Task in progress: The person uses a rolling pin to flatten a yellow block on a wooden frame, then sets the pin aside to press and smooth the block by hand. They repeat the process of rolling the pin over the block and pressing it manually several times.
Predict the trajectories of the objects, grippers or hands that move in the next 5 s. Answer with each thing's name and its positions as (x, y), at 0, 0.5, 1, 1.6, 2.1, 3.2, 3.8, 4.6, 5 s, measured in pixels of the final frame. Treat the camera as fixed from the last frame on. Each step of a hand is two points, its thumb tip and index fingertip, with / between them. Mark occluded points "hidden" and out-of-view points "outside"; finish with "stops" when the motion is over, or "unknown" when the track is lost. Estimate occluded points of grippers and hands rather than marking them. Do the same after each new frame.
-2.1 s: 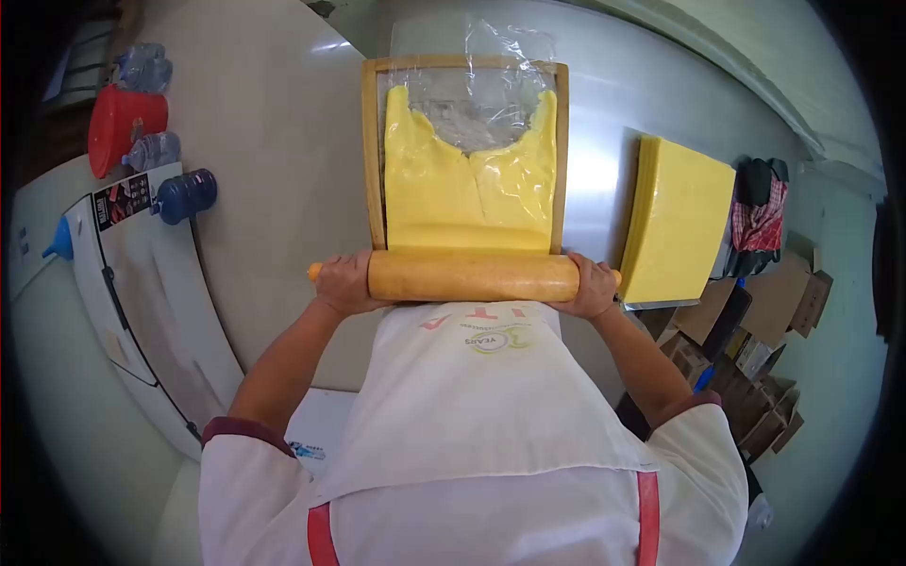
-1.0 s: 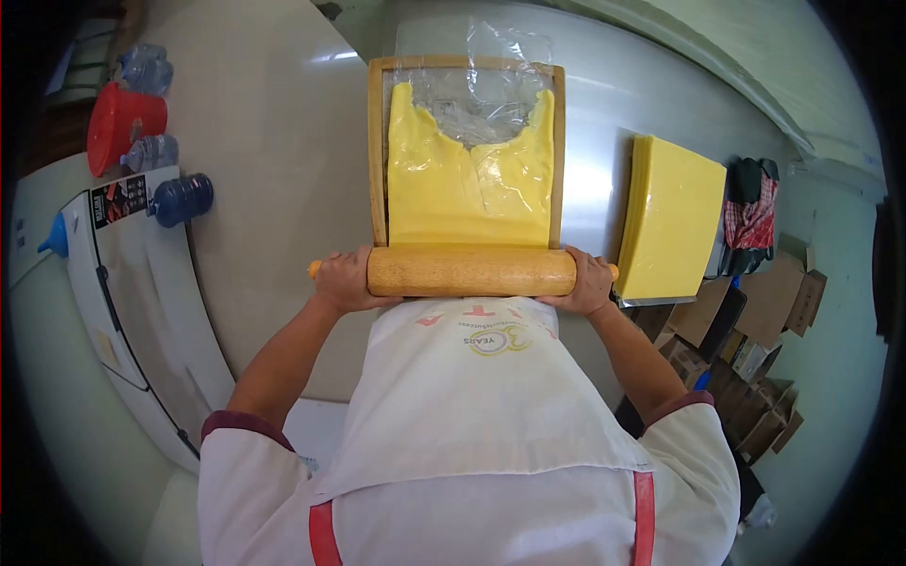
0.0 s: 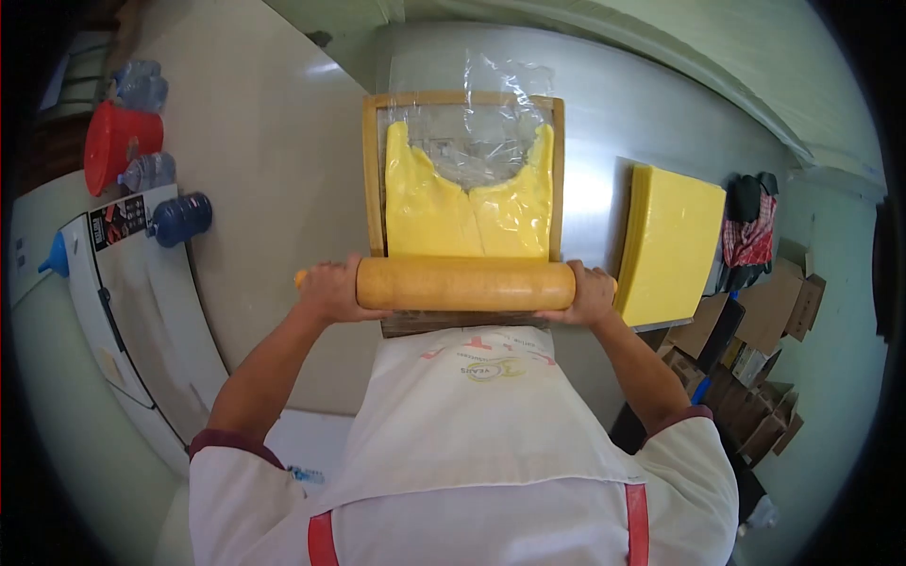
wooden rolling pin: (466, 284) (466, 281) (445, 268) (464, 285) (478, 259) (456, 226) (480, 241) (471, 203) (474, 205)
left hand: (385, 310)/(354, 268) (385, 318)/(365, 263) (356, 270)/(341, 218) (374, 307)/(354, 251) (397, 297)/(367, 255) (360, 226)/(354, 174) (399, 269)/(369, 234) (378, 215)/(367, 160) (381, 228)/(364, 170)
right hand: (538, 312)/(568, 266) (539, 317)/(567, 270) (503, 325)/(545, 288) (533, 332)/(566, 285) (552, 278)/(571, 226) (516, 292)/(556, 256) (563, 261)/(579, 213) (545, 256)/(575, 217) (548, 260)/(582, 219)

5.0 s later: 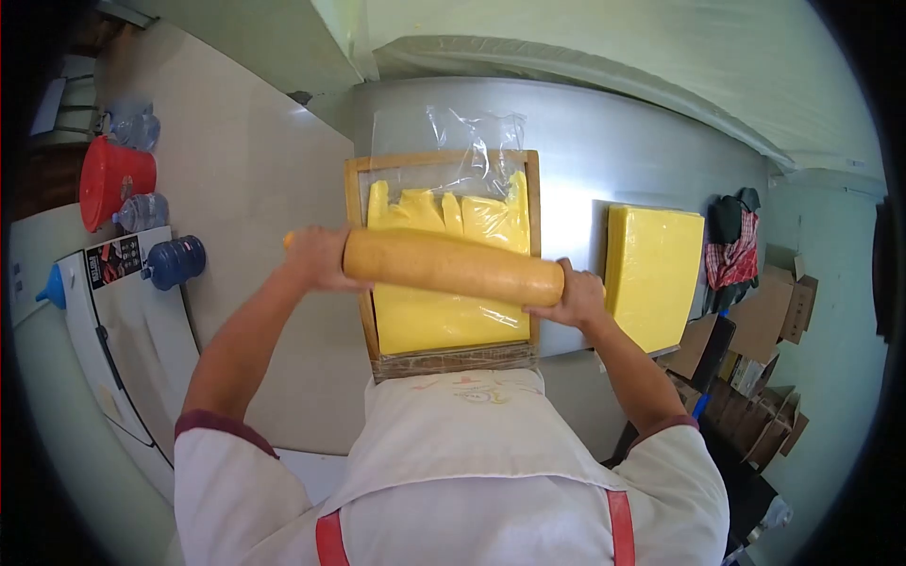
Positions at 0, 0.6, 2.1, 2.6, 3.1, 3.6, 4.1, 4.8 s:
wooden rolling pin: (453, 266) (453, 256) (460, 301) (460, 264) (471, 369) (461, 347) (461, 343) (444, 310)
left hand: (366, 292)/(348, 236) (380, 295)/(358, 269) (392, 344)/(365, 294) (370, 240)/(350, 261) (398, 384)/(371, 339) (400, 380)/(369, 342) (396, 367)/(370, 329) (384, 340)/(354, 311)
right hand: (527, 311)/(558, 269) (540, 288)/(556, 254) (535, 327)/(556, 276) (547, 247)/(555, 243) (530, 387)/(555, 335) (531, 367)/(553, 317) (537, 353)/(556, 308) (531, 333)/(548, 293)

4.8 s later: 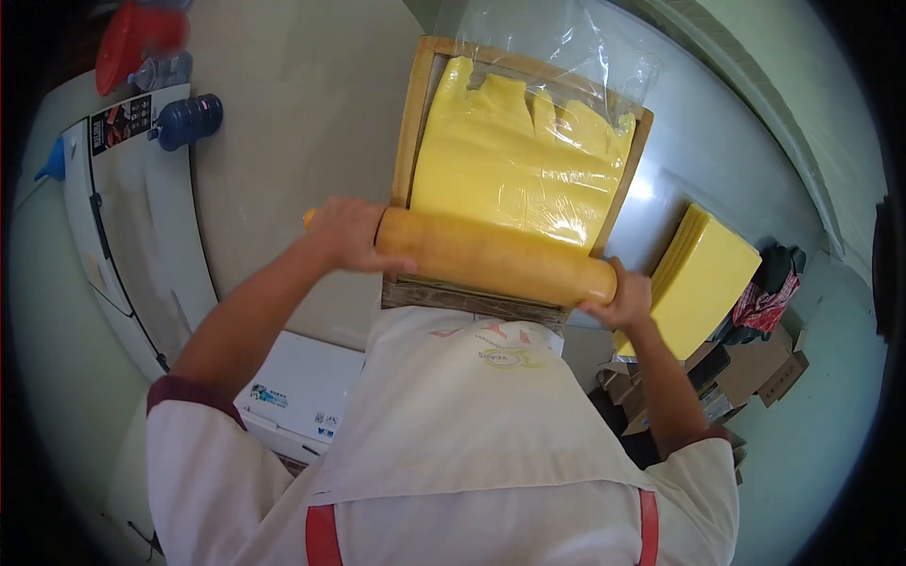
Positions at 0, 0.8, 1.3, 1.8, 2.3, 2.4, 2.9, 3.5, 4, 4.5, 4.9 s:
wooden rolling pin: (497, 258) (504, 253) (524, 187) (619, 273) (632, 278) (633, 285) (637, 301) (637, 301) (637, 301) (637, 301) (629, 273)
yellow slab in clear plastic bag: (514, 175) (514, 175) (514, 175) (511, 174) (510, 172) (510, 176) (565, 234) (510, 196) (504, 204) (509, 196) (509, 196)
left hand: (411, 270)/(380, 221) (420, 273)/(389, 206) (429, 108)/(397, 122) (400, 275)/(393, 260) (414, 225)/(424, 213) (430, 216)/(435, 202) (557, 406)/(570, 370) (443, 210)/(430, 170) (454, 255)/(438, 213) (481, 266)/(475, 223) (485, 274)/(484, 233)
right hand: (573, 307)/(602, 268) (568, 304)/(622, 260) (637, 207)/(638, 209) (585, 353)/(591, 339) (594, 345)/(603, 341) (601, 344)/(629, 340) (607, 348)/(570, 278) (575, 254)/(600, 232) (531, 278)/(566, 248) (571, 318)/(615, 310) (572, 341)/(599, 341)

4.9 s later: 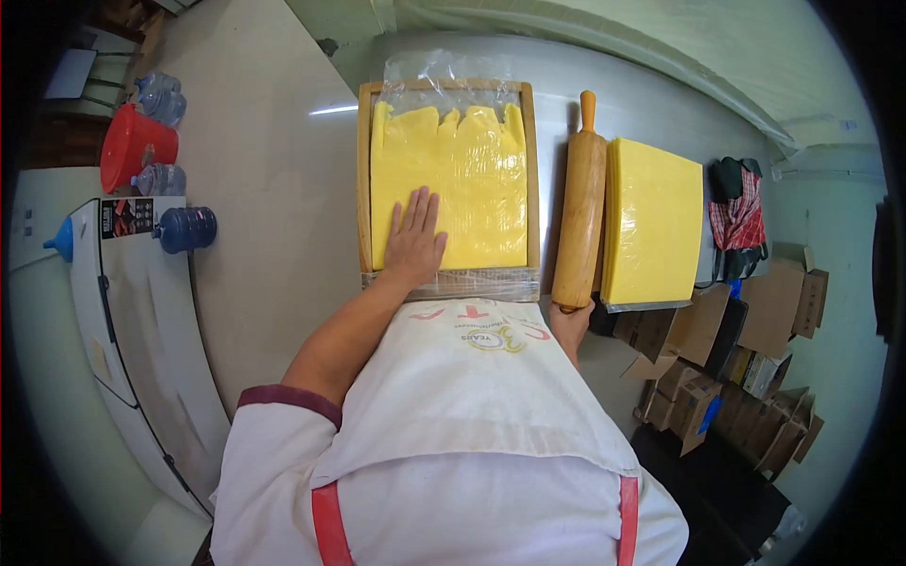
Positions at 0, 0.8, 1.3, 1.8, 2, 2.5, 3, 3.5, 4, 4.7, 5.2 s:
wooden rolling pin: (580, 219) (461, 281) (456, 261) (459, 228) (460, 270) (459, 256) (459, 222) (459, 228) (452, 197) (457, 200) (460, 191)
left hand: (442, 236)/(429, 195) (346, 286)/(340, 286) (350, 263)/(341, 264) (352, 235)/(348, 223) (358, 275)/(356, 258) (357, 257)/(356, 245) (355, 236)/(363, 216) (387, 256)/(363, 202) (386, 200)/(362, 200) (385, 217)/(360, 179) (377, 205)/(349, 197)
right hand: (555, 300)/(584, 294) (573, 281)/(579, 274) (569, 254)/(578, 252) (571, 230)/(574, 218) (563, 273)/(563, 257) (558, 255)/(562, 246) (557, 228)/(562, 208) (537, 254)/(554, 202) (536, 200)/(546, 186) (571, 181)/(580, 196) (576, 176)/(580, 185)

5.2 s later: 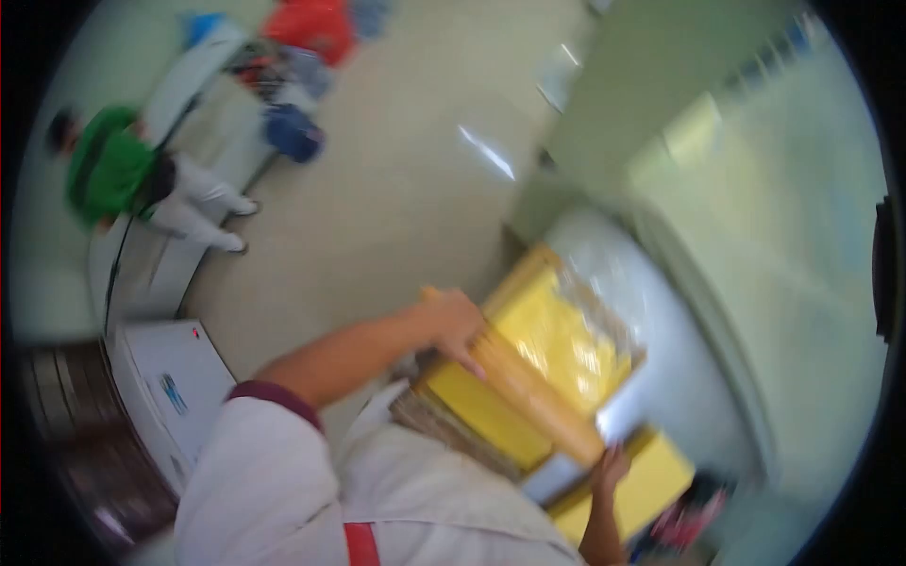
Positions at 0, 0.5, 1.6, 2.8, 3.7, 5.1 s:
wooden rolling pin: (532, 395) (508, 410) (538, 409) (570, 382) (578, 424) (636, 443)
left hand: (475, 383)/(456, 338) (453, 398)/(453, 347) (467, 386)/(463, 338) (496, 358)/(496, 311) (559, 305)/(558, 289) (548, 382)/(562, 340)
right hand: (611, 445)/(607, 449) (527, 359)/(551, 339) (548, 381)/(586, 353) (586, 438)/(620, 412) (550, 469)/(580, 457) (640, 298)/(640, 298)

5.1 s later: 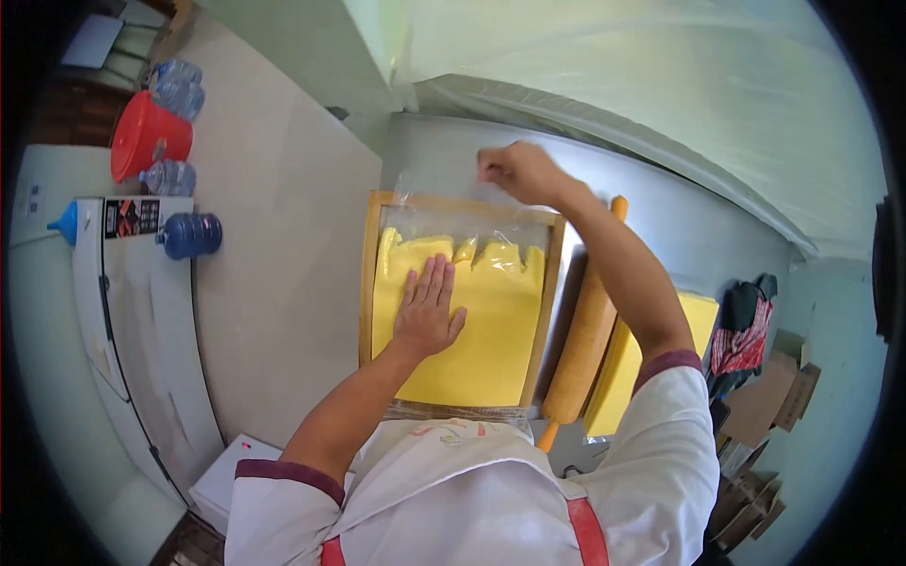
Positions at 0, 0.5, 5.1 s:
right hand: (487, 176)/(487, 176) (402, 188)/(402, 185) unknown

